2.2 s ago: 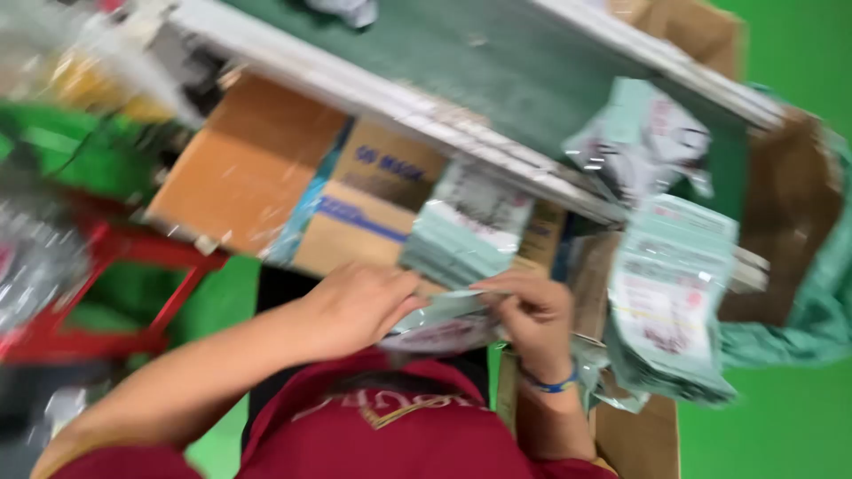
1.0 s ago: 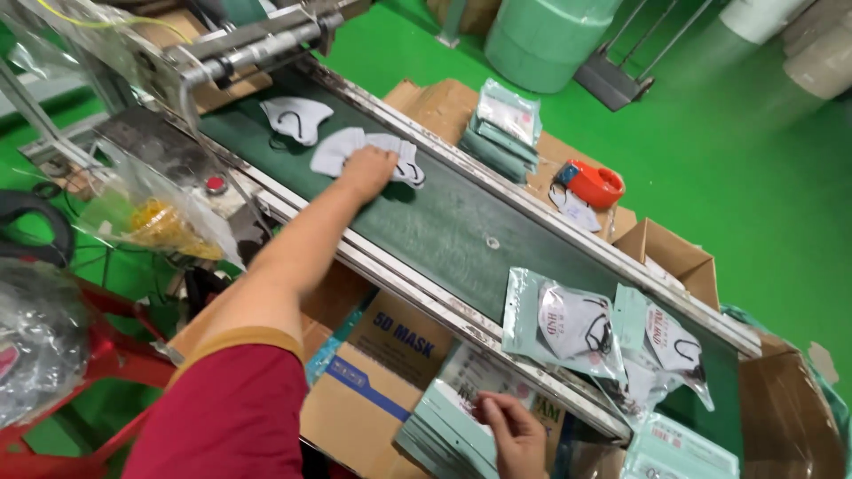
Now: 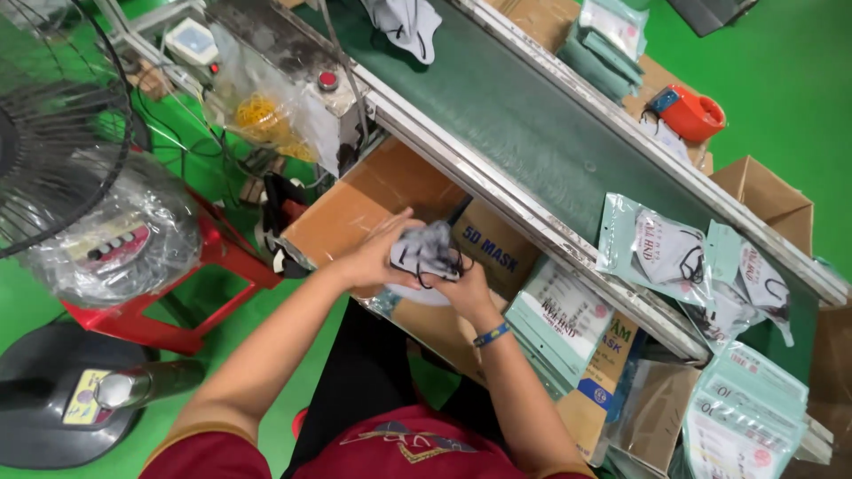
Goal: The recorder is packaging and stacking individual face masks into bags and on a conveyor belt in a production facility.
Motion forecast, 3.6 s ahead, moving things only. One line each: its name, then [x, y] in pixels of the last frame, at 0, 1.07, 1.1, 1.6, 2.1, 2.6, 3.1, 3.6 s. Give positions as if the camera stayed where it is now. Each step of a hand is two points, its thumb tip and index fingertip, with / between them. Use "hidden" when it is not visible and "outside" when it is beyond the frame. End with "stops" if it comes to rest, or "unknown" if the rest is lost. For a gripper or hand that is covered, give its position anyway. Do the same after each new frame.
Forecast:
mint green mask pouch: hidden hidden hidden [550, 305] [555, 327] [518, 356] [511, 396] [509, 412]
stack of grey face masks: [426, 255] [491, 306] [493, 313] [507, 392] [527, 346] [552, 369] hidden hidden
left hand: [413, 290]/[422, 226] [443, 338]/[452, 291] [445, 336]/[453, 296] [479, 388]/[487, 368] [496, 340]/[500, 326] [496, 382]/[512, 371] [525, 387]/[532, 339] [498, 395]/[487, 381]
right hand: [422, 281]/[431, 252] [458, 334]/[477, 308] [463, 341]/[488, 309] [542, 339]/[544, 327] [560, 336]/[550, 322] [469, 400]/[473, 351] [537, 385]/[537, 371] [546, 403]/[544, 389]

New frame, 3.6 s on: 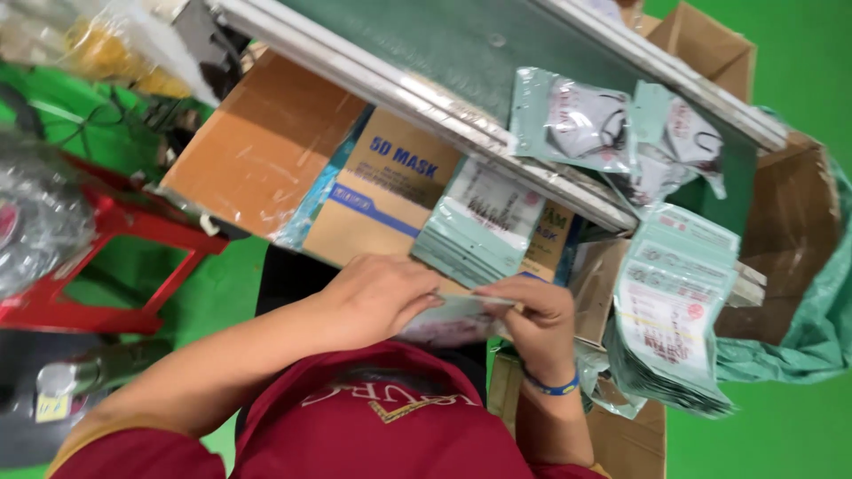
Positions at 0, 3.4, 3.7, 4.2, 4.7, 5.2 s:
mint green mask pouch: [453, 319] [711, 131] stops
stack of grey face masks: hidden outside outside outside [412, 86] [341, 180]
left hand: [434, 305]/[420, 293] outside/[587, 469] [412, 148]/[411, 145] outside [429, 106]/[409, 64] [335, 225]/[332, 150]
right hand: [490, 303]/[484, 289] [499, 238]/[529, 219] [515, 255]/[539, 233] [527, 265]/[552, 242] [374, 206]/[426, 100] [355, 214]/[364, 159]

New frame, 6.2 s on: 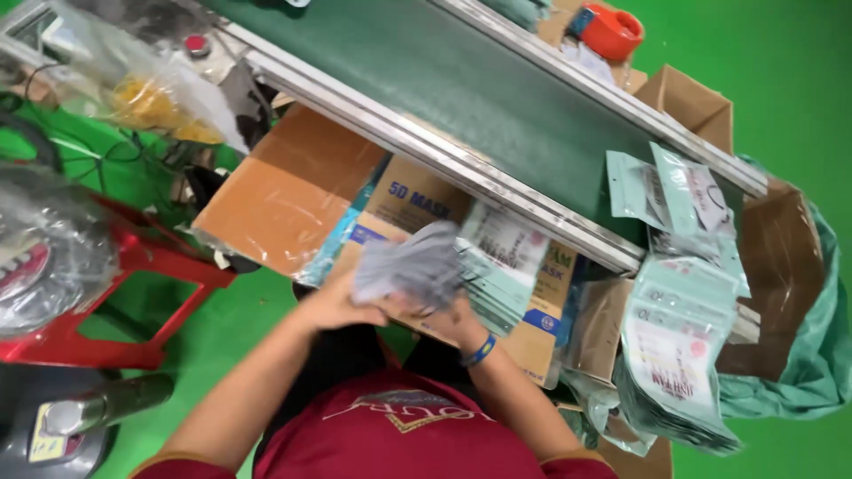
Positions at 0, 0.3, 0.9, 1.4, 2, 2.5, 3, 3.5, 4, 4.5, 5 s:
mint green mask pouch: hidden [481, 256] [482, 265] [490, 266] [473, 309] [473, 323] [474, 331] [581, 185] [587, 180] stops
stack of grey face masks: [410, 269] [385, 259] [453, 305] [462, 274] hidden hidden hidden hidden hidden hidden hidden
stack of grey face masks: hidden hidden hidden [355, 56] [355, 56] [355, 56] [355, 56] [355, 56] [354, 5] [428, 160] [336, 227]
left hand: [386, 322]/[397, 259] [384, 283]/[386, 257] [438, 310]/[445, 295] [434, 281]/[448, 273] [451, 318]/[448, 317] [465, 317]/[458, 308] [462, 323]/[444, 314] [541, 152]/[531, 118] [376, 31]/[376, 23] [414, 193]/[394, 133] [343, 251]/[345, 203]
right hand: [411, 289]/[411, 272] [482, 282]/[481, 269] [505, 250]/[496, 242] [450, 287]/[465, 248] [483, 322]/[480, 297] [493, 317]/[493, 304] [512, 323]/[513, 314] [642, 313]/[679, 291] [529, 254]/[524, 248] [427, 209]/[445, 173] [361, 254]/[355, 209]

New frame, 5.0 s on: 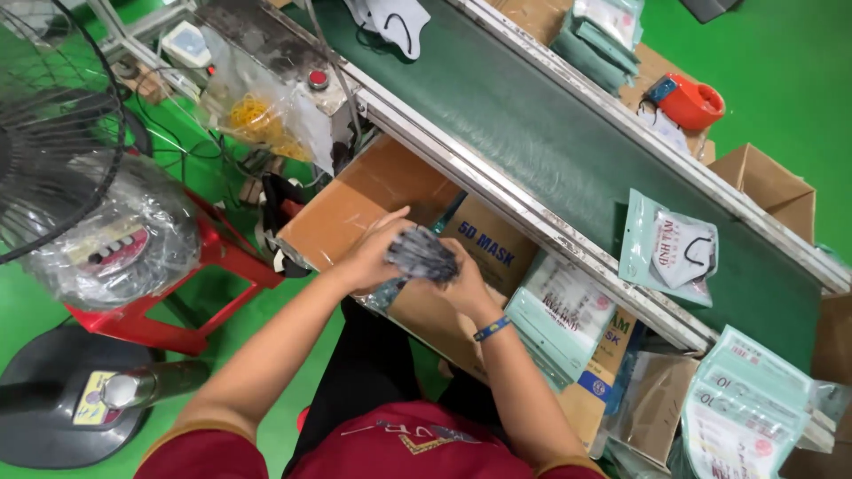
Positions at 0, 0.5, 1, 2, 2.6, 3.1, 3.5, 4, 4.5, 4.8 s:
mint green mask pouch: hidden hidden [556, 304] [561, 324] [550, 346] [535, 385] [537, 399] [521, 407] [645, 234] [723, 278]
stack of grey face masks: [422, 254] [462, 275] [510, 358] [535, 352] [577, 365] hidden hidden hidden hidden hidden
left hand: [409, 274]/[421, 229] [416, 328]/[435, 247] [456, 350]/[480, 320] [498, 330]/[504, 315] [508, 366]/[525, 359] [526, 367]/[520, 348] [519, 384]/[518, 370] [495, 383]/[489, 369] [474, 300]/[477, 276] [489, 322]/[485, 287]
right hand: [425, 280]/[428, 236] [446, 308]/[450, 292] [540, 338]/[543, 332] [566, 335]/[553, 318] [486, 382]/[486, 349] [547, 377]/[545, 364] [553, 385]/[553, 378] [542, 409]/[544, 382] [643, 299]/[672, 288] [579, 356]/[604, 342]

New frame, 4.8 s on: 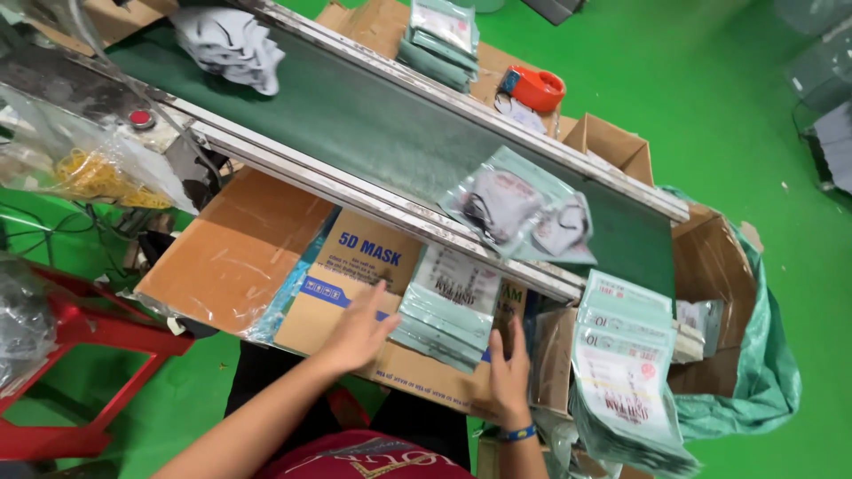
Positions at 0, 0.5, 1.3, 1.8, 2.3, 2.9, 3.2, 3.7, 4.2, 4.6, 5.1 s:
mint green mask pouch: hidden hidden hidden hidden hidden hidden [481, 292] [459, 293] [466, 292] [465, 294] [474, 304]
stack of grey face masks: [229, 48] [229, 48] [394, 110] [337, 257] [315, 278] [354, 279] [323, 335] [434, 389] [440, 389] [441, 390] [415, 323]
left hand: [401, 324]/[392, 291] [378, 223]/[380, 165] [389, 141]/[388, 98] [334, 303]/[339, 209] [323, 307]/[322, 254] [331, 327]/[330, 255] [312, 337]/[327, 313] [409, 387]/[422, 367] [412, 386]/[422, 370] [416, 382]/[425, 367] [409, 323]/[418, 303]

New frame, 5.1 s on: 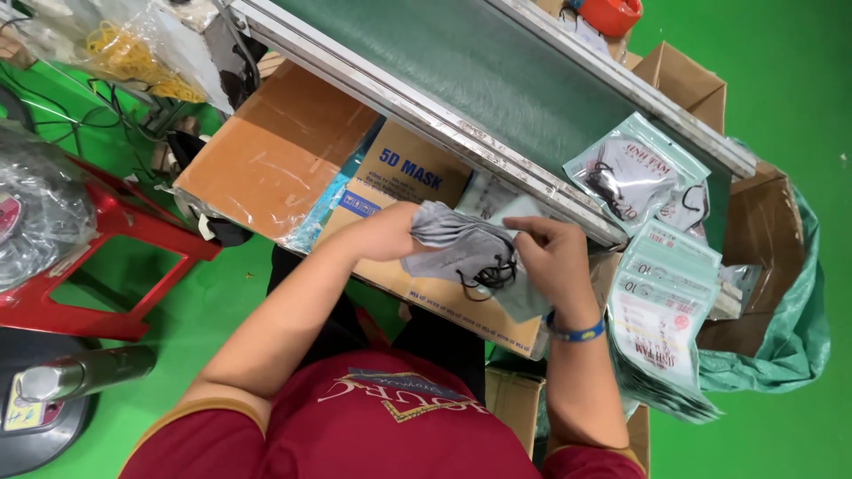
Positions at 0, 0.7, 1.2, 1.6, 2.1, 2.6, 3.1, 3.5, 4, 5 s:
mint green mask pouch: [506, 239] [473, 289] [475, 294] [482, 299] [487, 308] [477, 306] [693, 208] stops
stack of grey face masks: hidden hidden hidden hidden hidden outside outside outside [443, 75] [332, 192]
left hand: [442, 252]/[451, 233] [466, 301]/[483, 301] [472, 292]/[475, 254] [469, 295]/[470, 281] [466, 300]/[459, 292] [447, 293]/[438, 281] [413, 158]/[409, 107] [367, 6]/outside [430, 108]/[422, 80] [324, 232]/[330, 177]
right hand: [516, 238]/[507, 223] [454, 308]/[461, 264] [491, 289]/[487, 273] [495, 295]/[489, 282] [525, 304]/[522, 290] [516, 313]/[523, 274] [616, 230]/[674, 214] [558, 258]/[553, 251] [397, 179]/[441, 102] [355, 253]/[358, 186]

